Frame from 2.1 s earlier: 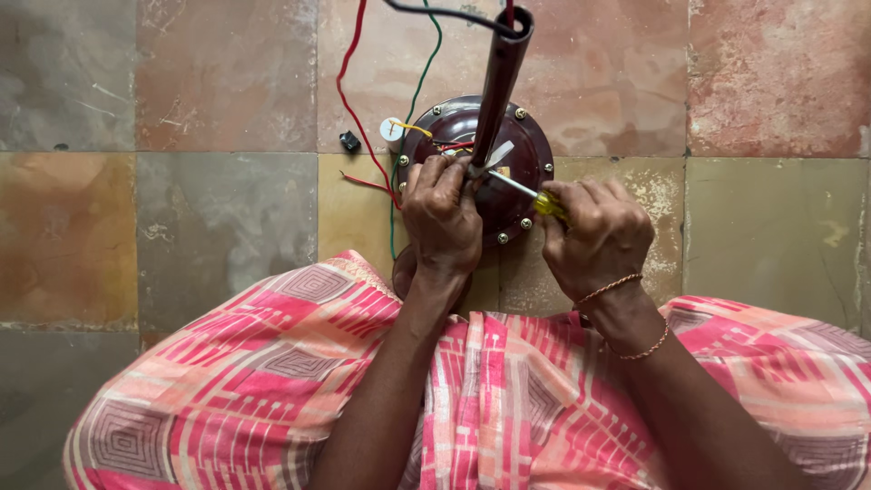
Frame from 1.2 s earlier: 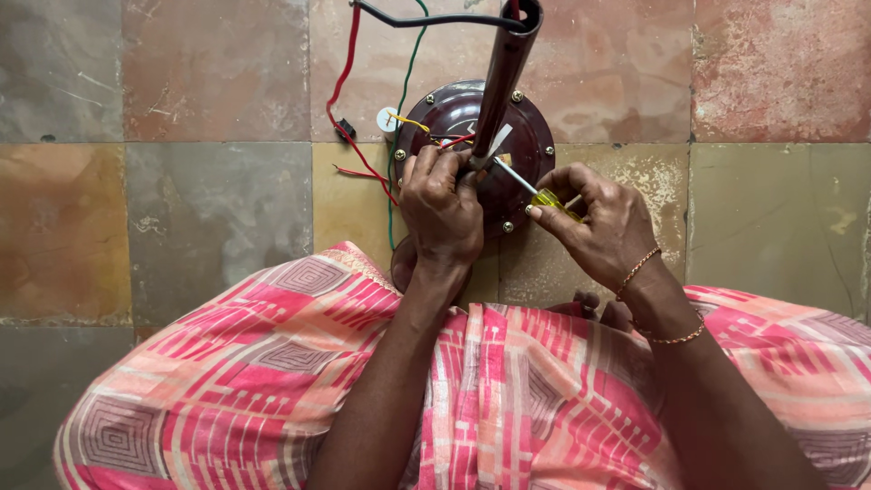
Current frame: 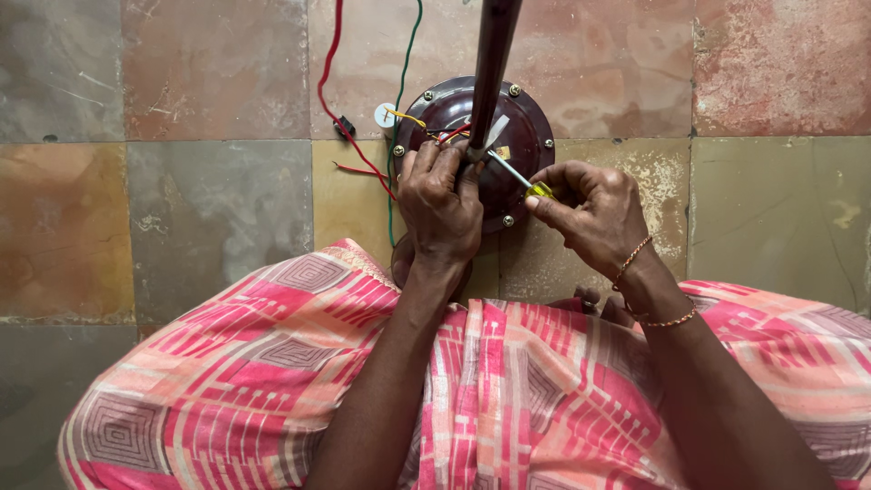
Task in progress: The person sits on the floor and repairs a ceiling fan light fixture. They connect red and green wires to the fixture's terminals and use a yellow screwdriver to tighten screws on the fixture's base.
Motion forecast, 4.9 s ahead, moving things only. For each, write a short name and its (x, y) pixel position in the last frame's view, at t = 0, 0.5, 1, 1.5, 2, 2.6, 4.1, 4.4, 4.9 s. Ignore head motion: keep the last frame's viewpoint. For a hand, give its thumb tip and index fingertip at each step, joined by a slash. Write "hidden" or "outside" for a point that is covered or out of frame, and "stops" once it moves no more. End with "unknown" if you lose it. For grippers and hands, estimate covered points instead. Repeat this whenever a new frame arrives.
right hand: (531, 199)/(534, 186) (533, 185)/(521, 184) (530, 188)/(530, 172) (545, 175)/(527, 173) (531, 181)/(527, 209) (531, 194)/(541, 183) (521, 195)/(534, 166) (542, 181)/(546, 167) (518, 187)/(523, 178)

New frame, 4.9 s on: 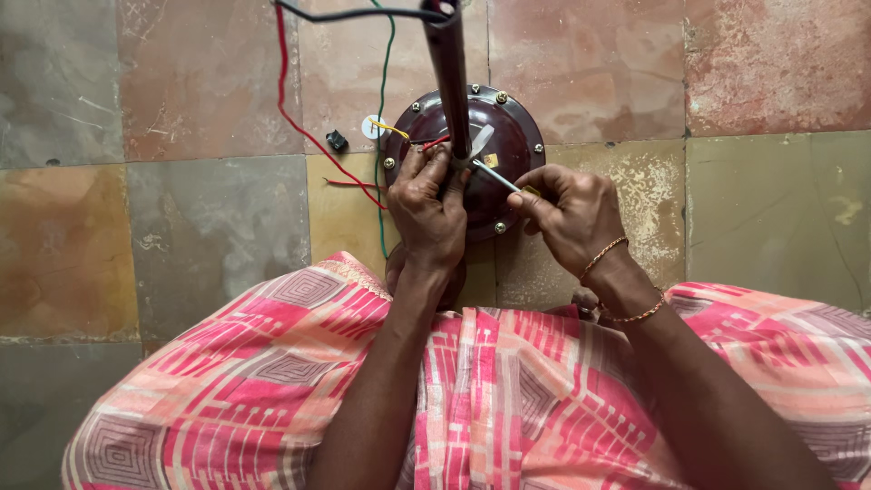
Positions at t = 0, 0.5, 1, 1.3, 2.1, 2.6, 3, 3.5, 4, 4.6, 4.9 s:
yellow-handled screwdriver: (525, 196) (519, 208) (514, 217) (514, 218) (535, 189) (538, 175) (523, 202) (528, 172) (541, 185) (525, 192) (523, 196)
left hand: (462, 172)/(454, 143) (458, 172)/(452, 143) (454, 170)/(454, 142) (460, 174)/(456, 144) (464, 171)/(456, 143) (452, 175)/(454, 143) (443, 177)/(452, 145) (455, 170)/(456, 145) (455, 149)/(444, 144) (451, 155)/(443, 151) (454, 157)/(446, 153)
right hand: (512, 196)/(517, 187) (513, 193)/(507, 205) (520, 185)/(497, 219) (522, 184)/(494, 214) (532, 195)/(520, 177) (534, 179)/(533, 183) (513, 213)/(505, 187) (504, 184)/(504, 159) (539, 195)/(526, 155) (516, 211)/(511, 178) (514, 217)/(507, 180)

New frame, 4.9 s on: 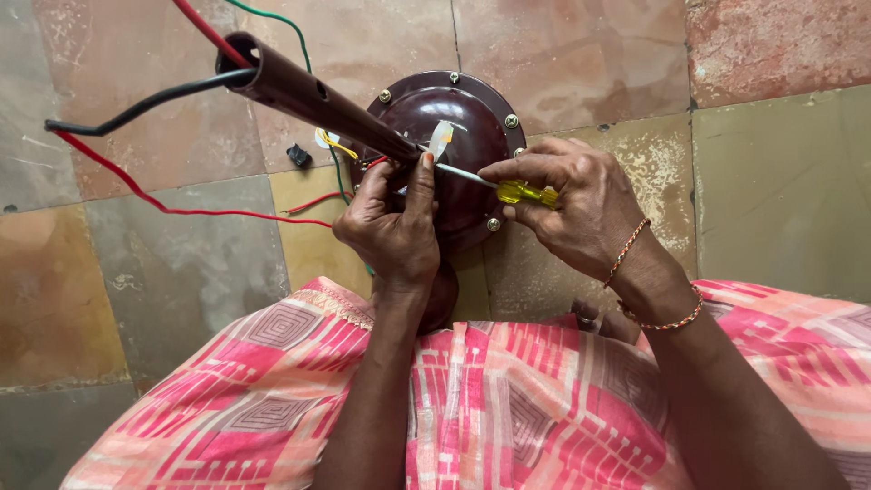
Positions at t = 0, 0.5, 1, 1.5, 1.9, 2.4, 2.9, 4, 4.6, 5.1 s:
yellow-handled screwdriver: (508, 191) (508, 192) (512, 192) (519, 177) (515, 183) (515, 188) (524, 185) (533, 214) (581, 179) (581, 205)
left hand: (423, 154)/(414, 150) (426, 155)/(417, 150) (432, 152)/(420, 146) (452, 192)/(448, 194) (486, 171)/(497, 179) (490, 171)/(498, 182) (512, 169)/(515, 177) (500, 169)/(521, 168) (396, 140)/(379, 127) (323, 60)/(340, 62)
right hand: (500, 215)/(487, 174) (499, 216)/(486, 175) (501, 213)/(487, 175) (509, 199)/(509, 157) (515, 197)/(519, 166) (531, 203)/(526, 213) (534, 205)/(529, 208) (561, 268)/(536, 239) (594, 208)/(589, 220) (598, 220)/(592, 189)

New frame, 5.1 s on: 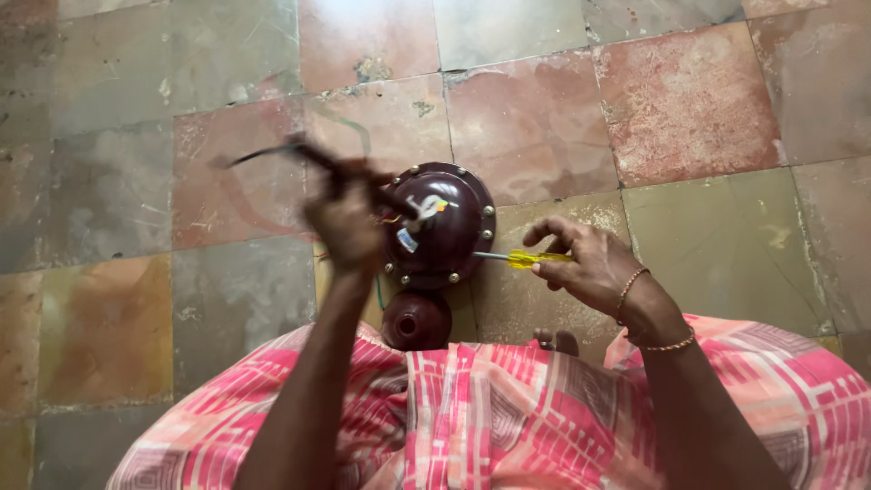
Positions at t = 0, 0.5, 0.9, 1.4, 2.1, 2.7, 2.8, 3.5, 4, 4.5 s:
yellow-handled screwdriver: (523, 259) (474, 245) (455, 233) (444, 218) (402, 237) (416, 239) (417, 238) (429, 241) stops
maroon ceiling fan motor with downrod and wires: (433, 222) (408, 257) (386, 247) (388, 233) (385, 258) (381, 255) stops
left hand: (361, 159)/(370, 161) (251, 237)/(280, 247) (234, 229)/(267, 244) (234, 252)/(269, 266) (204, 254)/(252, 276) (212, 248)/(258, 269) (212, 248)/(259, 269) stops
right hand: (532, 267)/(530, 249) (500, 260)/(488, 231) (479, 250)/(474, 222) (463, 230)/(458, 217) (423, 243)/(414, 220) (443, 240)/(431, 223) (443, 238)/(430, 222) (454, 239)/(443, 219) (463, 236)/(451, 219) (456, 239)/(443, 217)

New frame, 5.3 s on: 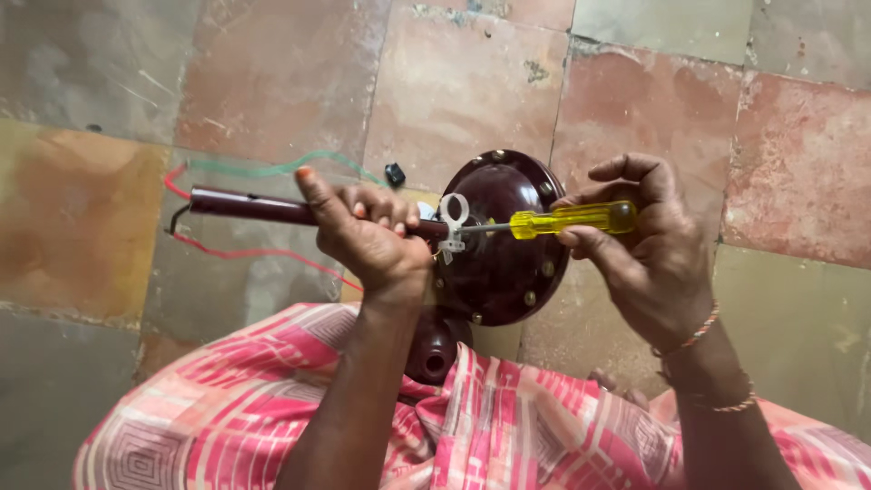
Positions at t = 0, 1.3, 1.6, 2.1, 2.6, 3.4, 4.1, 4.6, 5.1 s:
yellow-handled screwdriver: (548, 222) (559, 173) (550, 193) (542, 190) (541, 200) (550, 211) (558, 204) (550, 206) (549, 207)
maroon ceiling fan motor with downrod and wires: (495, 237) (503, 205) (508, 243) (500, 210) stops
left hand: (300, 177)/(351, 218) (327, 172)/(376, 204) (339, 174)/(381, 223) (304, 169)/(356, 212) (309, 171)/(360, 212) (311, 170)/(361, 209) stops
right hand: (572, 228)/(591, 187) (611, 148)/(667, 77) (589, 158)/(613, 113) (586, 181)/(603, 132) (591, 194)/(600, 162) (606, 209)/(617, 180) (617, 198)/(626, 173) (608, 207)/(618, 177) (618, 202)/(618, 169)

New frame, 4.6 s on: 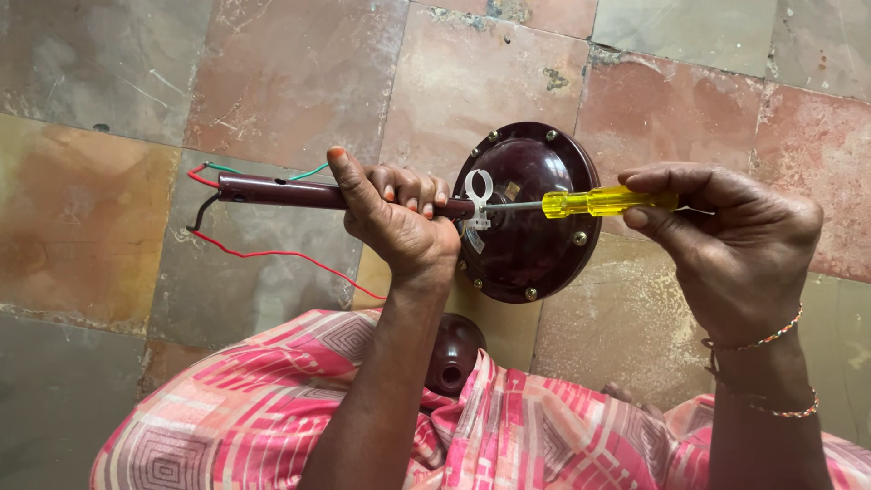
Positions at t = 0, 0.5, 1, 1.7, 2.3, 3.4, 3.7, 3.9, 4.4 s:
yellow-handled screwdriver: (573, 204) (573, 204) (576, 208) (582, 213) (577, 239) (573, 244) (573, 247) (573, 255) (569, 262)
maroon ceiling fan motor with downrod and wires: (517, 212) (517, 214) (521, 215) (523, 220) (523, 230) stops
left hand: (328, 155)/(377, 201) (332, 155)/(380, 203) (346, 154)/(388, 204) (357, 159)/(395, 210) (374, 156)/(405, 208) (394, 153)/(417, 211) (397, 158)/(419, 213) stops
right hand: (632, 206)/(643, 176) (644, 200)/(645, 168) (647, 214)/(656, 166) (624, 208)/(628, 183) (581, 250)/(585, 231) (576, 252)/(581, 234) (578, 247)/(587, 229) (572, 263)/(582, 233) (563, 274)/(576, 260)

